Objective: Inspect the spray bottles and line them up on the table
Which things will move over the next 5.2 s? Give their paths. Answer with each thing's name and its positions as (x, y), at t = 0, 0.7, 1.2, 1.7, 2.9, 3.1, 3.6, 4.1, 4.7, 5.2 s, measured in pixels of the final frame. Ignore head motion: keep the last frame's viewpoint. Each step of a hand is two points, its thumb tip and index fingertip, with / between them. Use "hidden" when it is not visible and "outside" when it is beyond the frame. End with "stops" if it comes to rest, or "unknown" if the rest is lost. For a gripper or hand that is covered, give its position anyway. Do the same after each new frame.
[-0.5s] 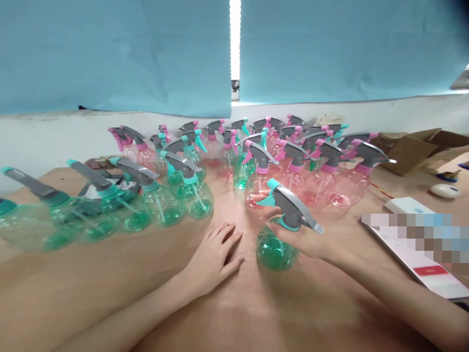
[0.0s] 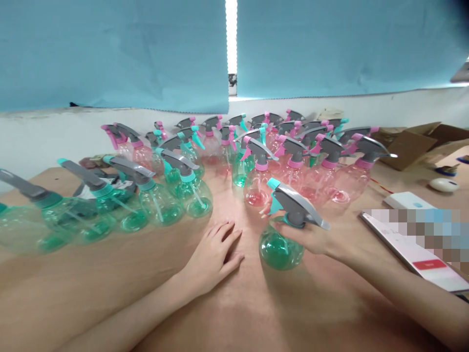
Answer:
right hand: (278, 225)/(267, 210) (267, 221)/(258, 192) (267, 220)/(256, 198) (268, 221)/(257, 202) (269, 221)/(259, 201) (268, 222)/(259, 198) (269, 220)/(258, 199) (270, 220)/(258, 198) (278, 222)/(265, 210) (272, 218)/(262, 192)

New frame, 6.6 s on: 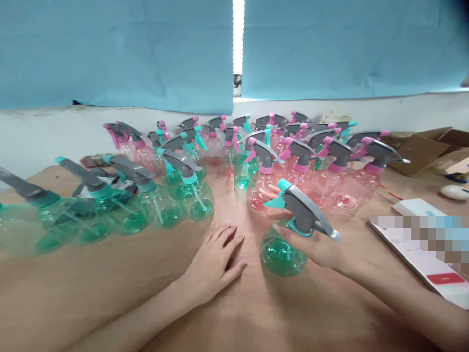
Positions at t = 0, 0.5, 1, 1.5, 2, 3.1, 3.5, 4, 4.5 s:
green spray bottle: (288, 239) (290, 240) (289, 239) (289, 240) (289, 243) (233, 201) (230, 193) (229, 190) (230, 189)
left hand: (243, 261)/(245, 237) (243, 261)/(246, 237) (243, 261)/(245, 237) (243, 260)/(245, 236) (244, 262)/(246, 239) (224, 277)/(232, 254) (225, 278)/(232, 254) (224, 277)/(232, 253) (244, 252)/(249, 235)
right hand: (277, 225)/(263, 206) (282, 226)/(276, 217) (278, 229)/(258, 194) (273, 229)/(263, 189) (273, 233)/(277, 203) (236, 205)/(241, 190) (229, 197)/(236, 183) (237, 199)/(242, 178) (280, 196)/(281, 182)

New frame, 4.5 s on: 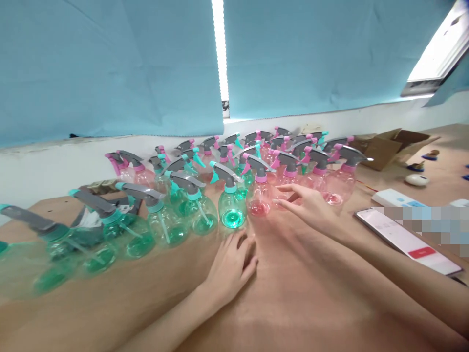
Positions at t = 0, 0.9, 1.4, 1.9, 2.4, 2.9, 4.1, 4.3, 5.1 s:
pink spray bottle: (260, 191) (268, 197) (291, 225) (293, 239) (294, 245) (290, 241) stops
left hand: (253, 258)/(256, 241) (254, 254)/(257, 243) (255, 269)/(260, 258) (248, 279)/(256, 265) (251, 263)/(256, 251) (250, 268)/(258, 256) (252, 268)/(255, 248) stops
right hand: (277, 200)/(277, 188) (263, 206)/(269, 185) (281, 223)/(281, 188) (275, 215)/(265, 205) (281, 230)/(264, 200) (284, 232)/(265, 209) (277, 224)/(259, 197) (275, 223)/(266, 222) (275, 223)/(264, 219)

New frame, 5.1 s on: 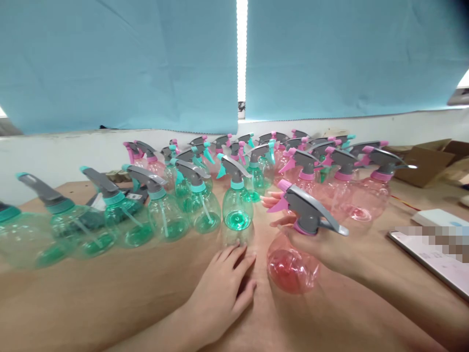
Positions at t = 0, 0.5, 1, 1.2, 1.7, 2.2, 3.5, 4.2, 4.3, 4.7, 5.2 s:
right hand: (283, 226)/(270, 220) (294, 232)/(280, 223) (289, 229)/(274, 214) (286, 226)/(280, 227) (285, 227)/(266, 200) (283, 224)/(265, 197) (289, 228)/(273, 202) (291, 222)/(275, 202) (292, 222)/(276, 204) (289, 225)/(275, 200) (295, 227)/(280, 208)

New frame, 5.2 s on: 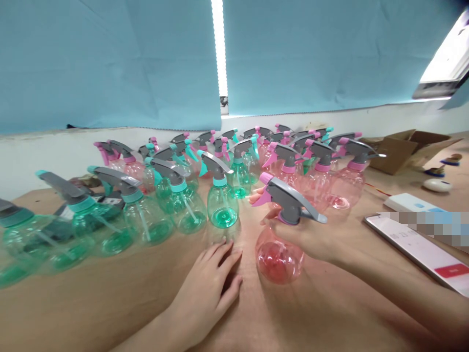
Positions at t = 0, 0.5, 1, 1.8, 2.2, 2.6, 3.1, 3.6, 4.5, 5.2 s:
pink spray bottle: (283, 239) (286, 241) (284, 237) (285, 237) (285, 238) (288, 236) (288, 236) (291, 242) (255, 206) (253, 193)
right hand: (275, 222)/(260, 204) (277, 225)/(268, 212) (273, 221)/(258, 203) (272, 220)/(267, 212) (272, 221)/(267, 214) (274, 218)/(273, 214) (271, 216)/(258, 200) (266, 225)/(269, 216) (252, 215)/(262, 189) (250, 199)/(258, 178)

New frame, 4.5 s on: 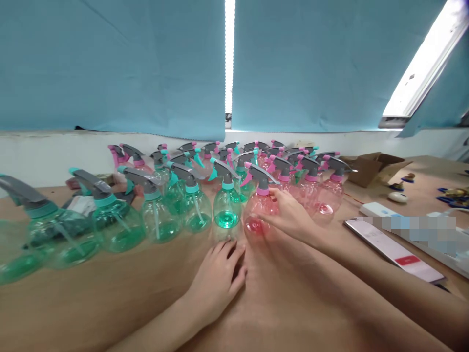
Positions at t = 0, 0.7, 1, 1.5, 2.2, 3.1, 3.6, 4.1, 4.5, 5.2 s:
pink spray bottle: (260, 205) (256, 196) (257, 193) stops
pink spray bottle: (284, 184) (284, 184) (284, 184) (284, 184) (286, 187) (318, 245) (317, 294) (300, 277) (301, 245) (281, 225)
left hand: (242, 266)/(246, 250) (241, 267)/(246, 249) (241, 265)/(246, 248) (241, 263)/(246, 247) (250, 256)/(255, 245) (298, 279)/(285, 231) (304, 317)/(284, 247) (277, 322)/(266, 268) (238, 269)/(237, 247) (245, 262)/(248, 246)
right hand: (256, 214)/(264, 193) (253, 201)/(260, 184) (255, 202)/(264, 182) (289, 194)/(291, 187) (275, 191)/(288, 181) (301, 253)/(306, 228) (298, 300)/(283, 256) (279, 242)/(264, 222) (283, 220)/(273, 214) (273, 212)/(265, 208)

